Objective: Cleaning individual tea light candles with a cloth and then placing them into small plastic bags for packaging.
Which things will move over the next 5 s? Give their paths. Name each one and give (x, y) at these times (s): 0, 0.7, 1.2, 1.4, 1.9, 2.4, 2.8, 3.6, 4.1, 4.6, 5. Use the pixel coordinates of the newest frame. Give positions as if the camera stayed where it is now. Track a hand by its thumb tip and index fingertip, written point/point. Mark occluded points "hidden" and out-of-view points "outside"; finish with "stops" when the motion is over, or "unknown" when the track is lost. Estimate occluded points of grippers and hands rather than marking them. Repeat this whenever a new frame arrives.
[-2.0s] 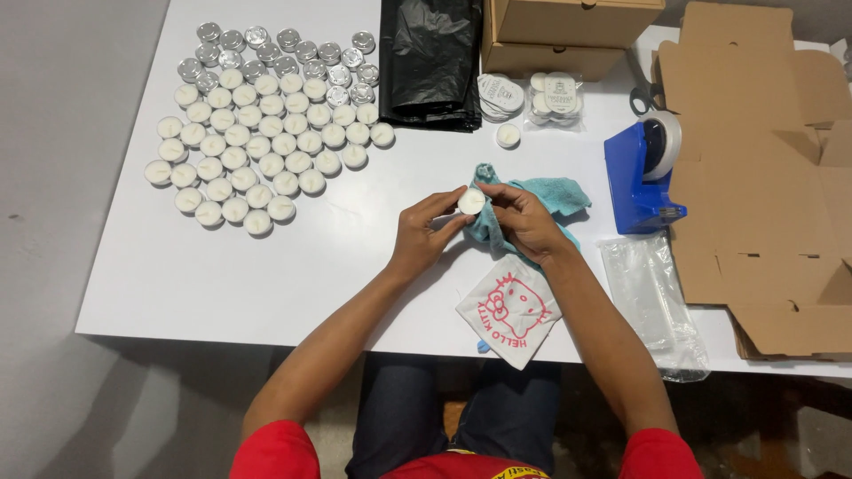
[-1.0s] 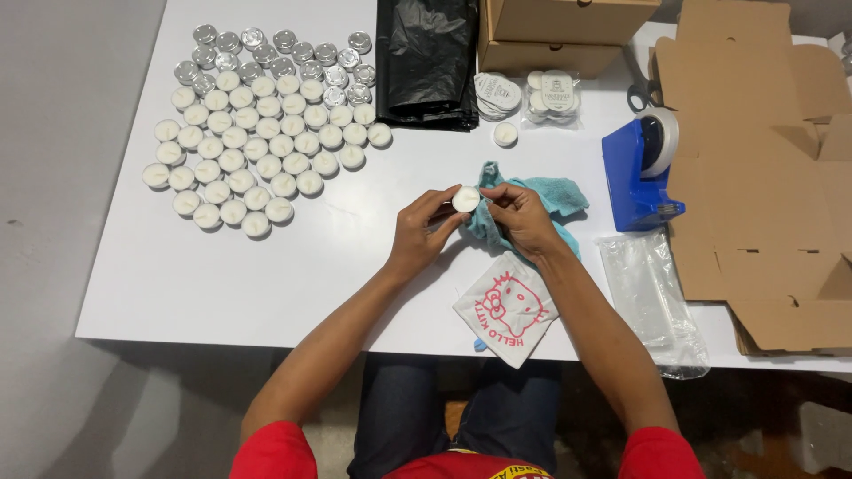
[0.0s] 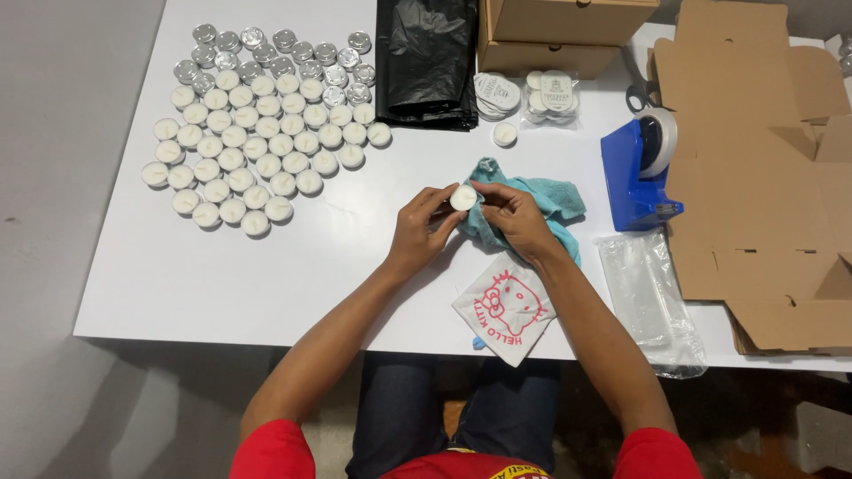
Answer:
white tea light candle: (463, 197) (461, 198) (461, 200) (461, 198) (464, 196) (461, 197) (462, 197) (461, 197) (461, 199) (464, 199) (446, 176)
teal cloth with Hello Kitty panel: (539, 210) (538, 211) (539, 211) (539, 210) (541, 210) (538, 211) (540, 211) (539, 210) (539, 211) (540, 210) (559, 217)
left hand: (462, 213)/(455, 184) (461, 213)/(453, 184) (462, 214)/(455, 186) (462, 215)/(456, 185) (466, 211)/(455, 180) (464, 213)/(455, 183) (462, 213)/(456, 183) (462, 213)/(456, 183) (462, 213)/(457, 184) (463, 214)/(460, 184) (448, 193)/(438, 166)
right hand: (472, 207)/(471, 185) (476, 205)/(474, 189) (472, 207)/(468, 187) (472, 208)/(471, 188) (480, 204)/(482, 178) (478, 204)/(473, 187) (472, 207)/(469, 186) (476, 205)/(471, 187) (478, 205)/(474, 188) (475, 208)/(469, 186) (511, 190)/(510, 186)

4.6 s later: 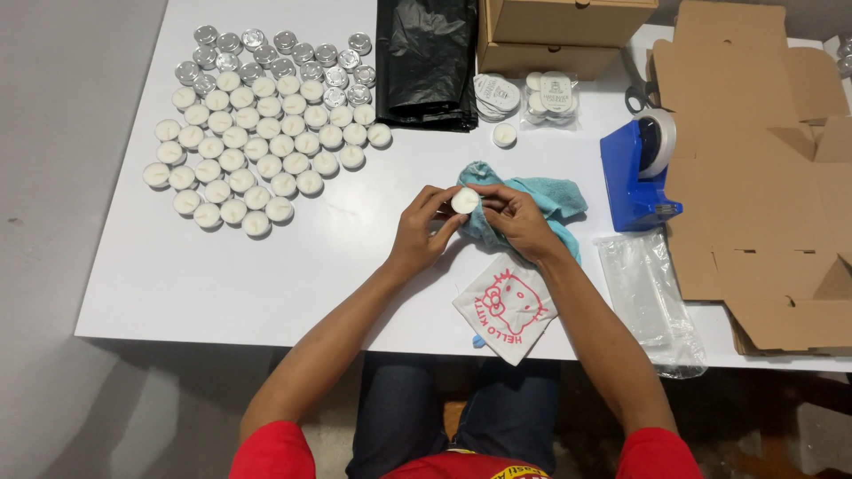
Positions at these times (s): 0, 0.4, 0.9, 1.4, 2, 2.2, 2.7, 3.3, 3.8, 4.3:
white tea light candle: (465, 200) (447, 177) (473, 148) (475, 141) stops
white tea light candle: (309, 182) (309, 182) (309, 182) (309, 182) (309, 182) (309, 185) (335, 193) (428, 186) (465, 188) (466, 192)
teal cloth with Hello Kitty panel: (541, 210) (560, 218) (577, 215) (569, 212) (568, 213) (568, 214) (570, 215) (547, 210) stops
left hand: (464, 215)/(460, 185) (449, 194)/(438, 167) (472, 162)/(464, 141) (454, 181)/(442, 170) (324, 200)/(295, 192) (328, 199)/(303, 191) (341, 202)/(323, 196) (432, 204)/(415, 171) (469, 207)/(461, 176) (466, 209)/(459, 180)
right hand: (475, 209)/(469, 187) (511, 191)/(510, 187) (526, 184)/(526, 177) (519, 182)/(521, 172) (516, 186)/(519, 175) (516, 187)/(518, 175) (514, 186)/(515, 174) (483, 201)/(480, 176) (475, 200)/(474, 178) (476, 202)/(472, 183)

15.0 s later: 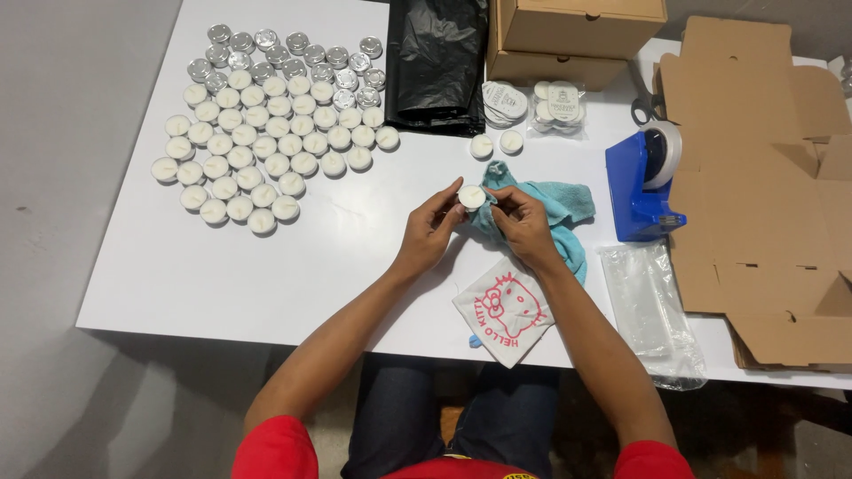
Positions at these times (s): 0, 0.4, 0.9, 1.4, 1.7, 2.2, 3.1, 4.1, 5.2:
white tea light candle: (471, 197) (476, 198) (472, 199) (474, 199) (473, 199) (471, 196) (471, 201) (472, 199) (452, 173)
left hand: (458, 207)/(462, 181) (468, 211)/(467, 186) (464, 211)/(468, 185) (464, 210)/(471, 185) (463, 209)/(470, 185) (462, 210)/(464, 182) (462, 211)/(470, 185) (469, 211)/(467, 185) (451, 183)/(442, 167)
right hand: (487, 206)/(483, 193) (480, 211)/(481, 188) (487, 207)/(484, 192) (482, 210)/(478, 190) (486, 207)/(480, 192) (485, 205)/(482, 189) (488, 206)/(482, 193) (487, 205)/(482, 189) (507, 193)/(508, 189)

